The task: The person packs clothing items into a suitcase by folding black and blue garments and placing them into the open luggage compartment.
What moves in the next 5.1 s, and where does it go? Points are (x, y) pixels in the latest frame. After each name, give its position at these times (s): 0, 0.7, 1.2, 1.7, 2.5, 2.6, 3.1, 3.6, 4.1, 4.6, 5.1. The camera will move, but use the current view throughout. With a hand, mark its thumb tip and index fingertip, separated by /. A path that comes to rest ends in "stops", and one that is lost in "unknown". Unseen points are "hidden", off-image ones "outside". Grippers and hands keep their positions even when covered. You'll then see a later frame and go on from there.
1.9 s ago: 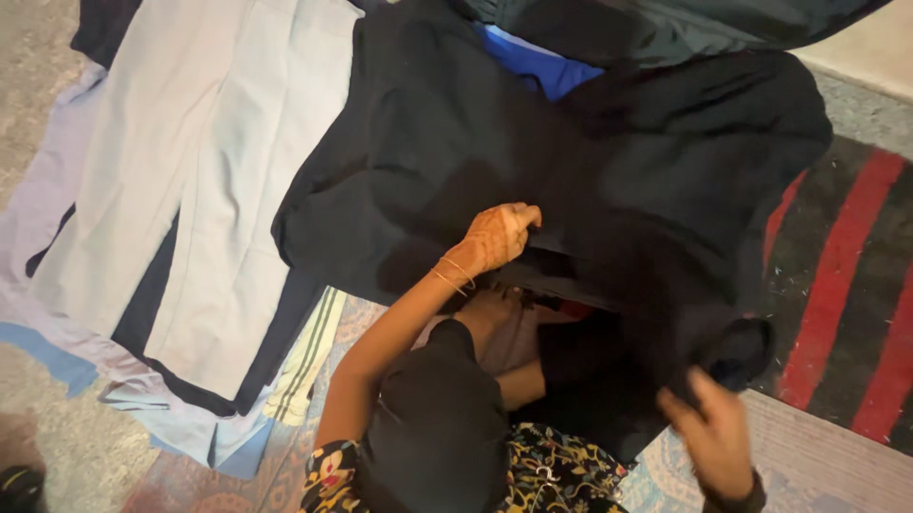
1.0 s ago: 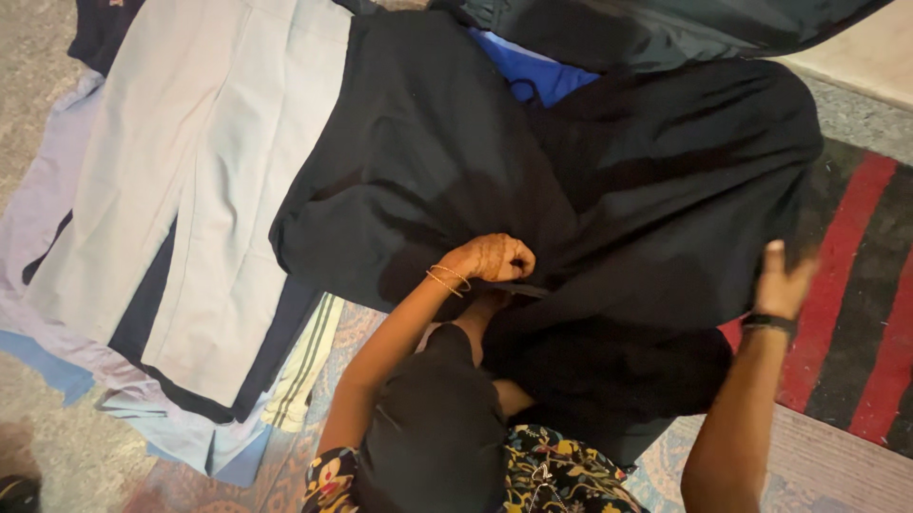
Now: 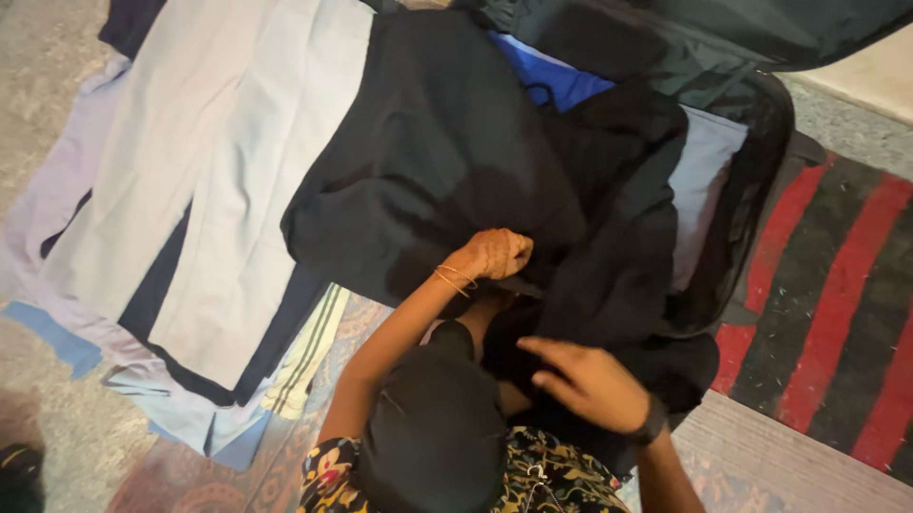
black trousers: (521, 192) (509, 184) (508, 187) (510, 191) (508, 191) (496, 177) (491, 187) (490, 172) (445, 175) (374, 208) outside
left hand: (522, 261)/(521, 260) (526, 260)/(522, 257) (527, 264)/(517, 259) (566, 356)/(592, 322) (485, 265)/(469, 260) (444, 240)/(436, 235) (467, 311)/(430, 258) (479, 255)/(464, 242) (313, 306)/(305, 286) (141, 328)/(97, 290) outside
right hand: (544, 372)/(532, 335) (624, 234)/(615, 199) (625, 233)/(618, 195) (626, 225)/(622, 193) (667, 187)/(675, 173) (646, 195)/(658, 180) (627, 213)/(616, 179) (671, 137)/(676, 110) (618, 158)/(618, 130) (570, 25)/(565, 19) outside

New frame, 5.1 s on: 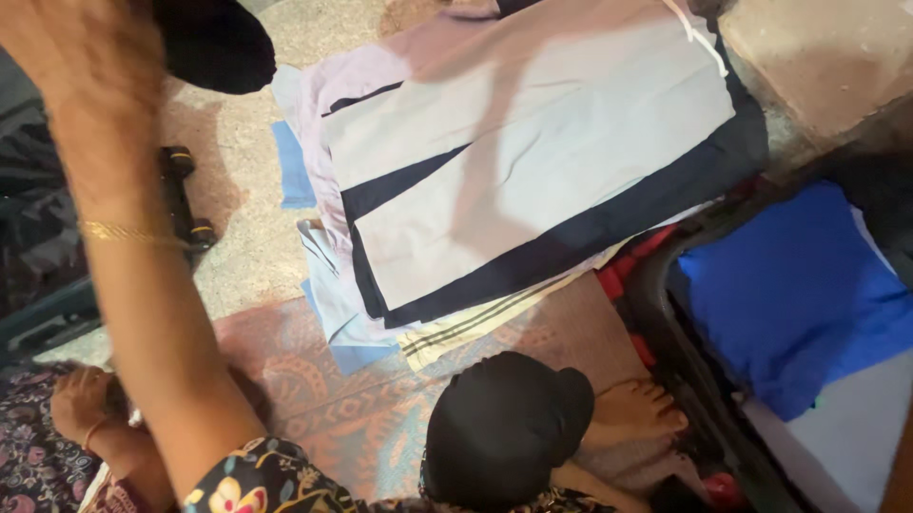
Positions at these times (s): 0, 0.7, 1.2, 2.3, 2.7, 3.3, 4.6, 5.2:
black trousers: (217, 46) (558, 135) (578, 144) (525, 156) (548, 143) (495, 168) (534, 159) (534, 159)
royal blue trousers with green drawstring: (792, 292) (792, 292) (792, 292) (792, 292) (792, 292) (792, 292) (774, 277) (768, 268)
left hand: (100, 21)/(107, 2) (373, 271)/(368, 246) (438, 331)/(422, 296) (366, 204)/(323, 195) (373, 242)/(364, 245) (349, 287)/(305, 280) (742, 287)/(749, 258) (714, 346)/(773, 324)
right hand: (892, 134)/(885, 126) (837, 139)/(844, 119) (834, 141)/(867, 116) (680, 232)/(682, 213) (698, 229)/(698, 211) (774, 308)/(804, 273) (776, 386)/(789, 386) (810, 359)/(779, 352)

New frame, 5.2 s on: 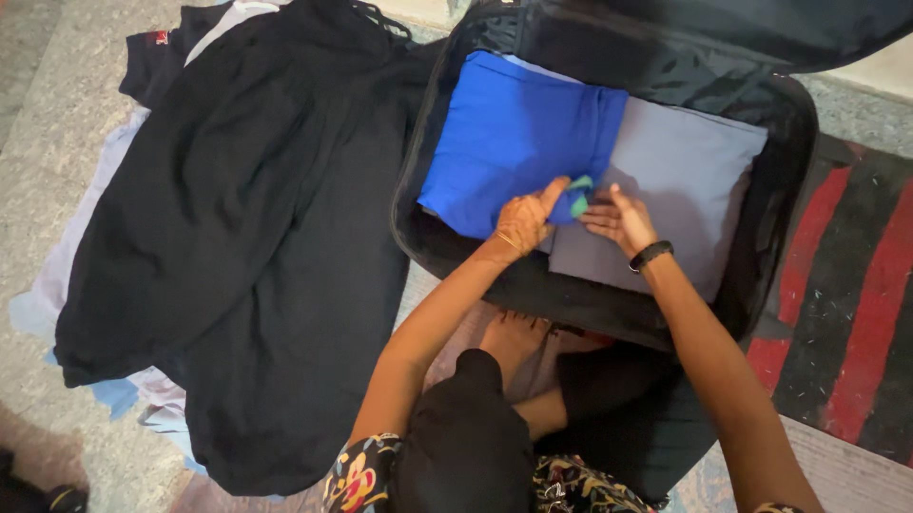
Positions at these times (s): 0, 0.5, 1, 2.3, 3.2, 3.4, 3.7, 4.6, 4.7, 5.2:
royal blue trousers with green drawstring: (521, 150) (624, 179) (622, 189) (615, 189) stops
left hand: (545, 230)/(566, 182) (628, 294)/(670, 235) (575, 259)/(580, 196) (566, 234)/(564, 189) stops
right hand: (609, 185)/(595, 193) (701, 204)/(699, 179) (685, 179)/(679, 174) (644, 196)/(699, 171) (644, 195)/(699, 170) (645, 196)/(699, 170) (645, 196)/(694, 178) (653, 211)/(693, 194) (651, 201)/(683, 181) (672, 196)/(691, 183)

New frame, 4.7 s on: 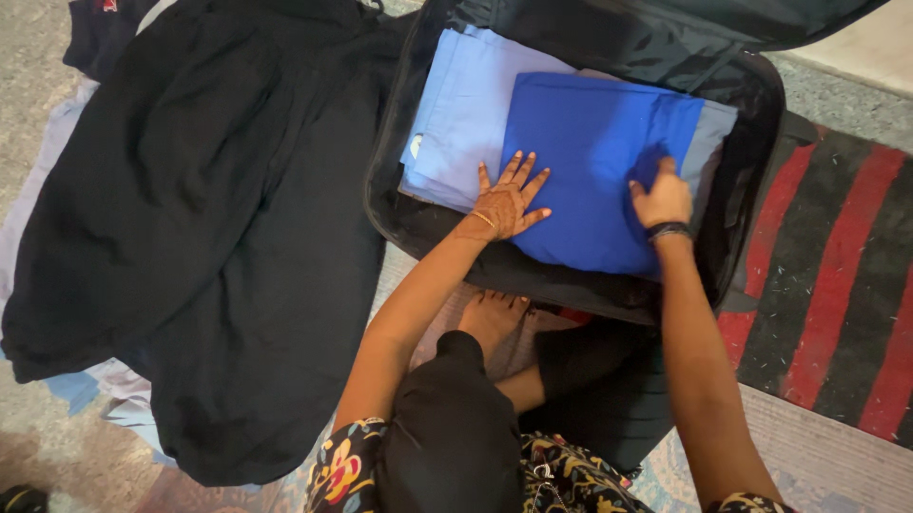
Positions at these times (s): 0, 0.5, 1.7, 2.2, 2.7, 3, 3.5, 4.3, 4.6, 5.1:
royal blue trousers with green drawstring: (599, 171) (599, 170) (584, 160) (581, 163) (585, 161) (576, 158) (520, 156) stops
left hand: (549, 212)/(546, 170) (548, 213)/(547, 170) (569, 219)/(560, 164) (536, 188)/(533, 155) (516, 166)/(510, 144) (496, 151)/(504, 133) (346, 116)/(323, 94) (377, 112)/(365, 68) (453, 132)/(436, 81) (469, 157)/(473, 110)
right hand: (633, 182)/(665, 161) (654, 177)/(673, 163) (583, 197)/(593, 149) (601, 176)/(604, 148) (630, 167)/(613, 182) (628, 189)/(647, 164) (639, 183)/(680, 150) (574, 195)/(590, 156) (576, 200)/(586, 163) (573, 194)/(582, 158)

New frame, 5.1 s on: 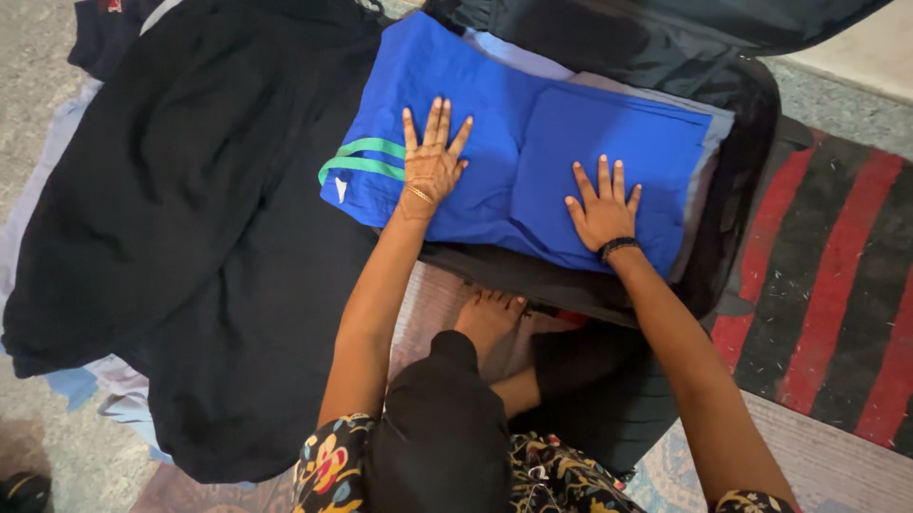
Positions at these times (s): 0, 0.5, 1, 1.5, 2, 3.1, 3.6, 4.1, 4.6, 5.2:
left hand: (466, 162)/(470, 116) (482, 184)/(496, 149) (484, 184)/(495, 149) (483, 184)/(495, 149) (483, 183)/(495, 149) (483, 186)/(499, 146) (551, 235)/(585, 201) (543, 226)/(565, 183) (540, 221)/(556, 175) (541, 222)/(555, 174)

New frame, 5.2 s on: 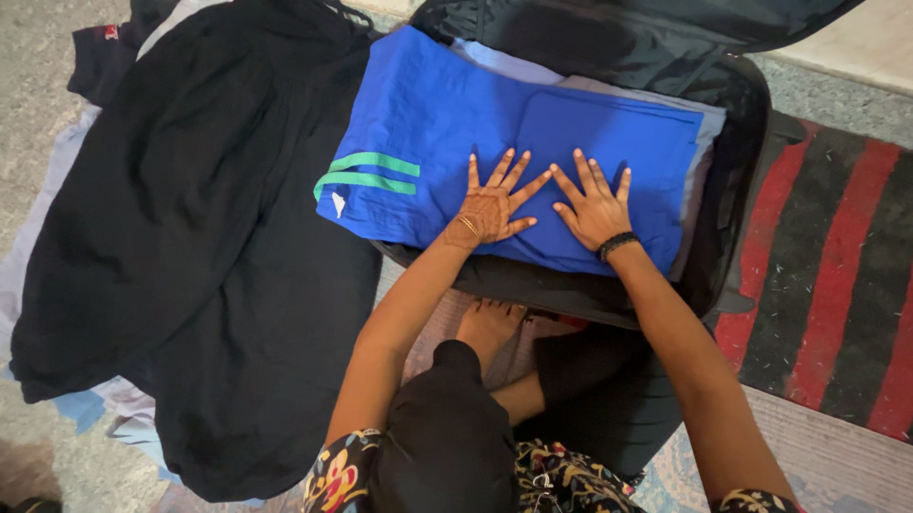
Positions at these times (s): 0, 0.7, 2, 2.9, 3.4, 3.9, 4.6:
left hand: (536, 222)/(547, 174) (533, 222)/(540, 177) (496, 175)/(495, 143) (504, 193)/(493, 145) (505, 184)/(501, 129) (505, 203)/(504, 159) (556, 233)/(571, 188)
right hand: (555, 205)/(554, 166) (633, 183)/(667, 149) (605, 166)/(639, 124) (574, 196)/(588, 159) stops

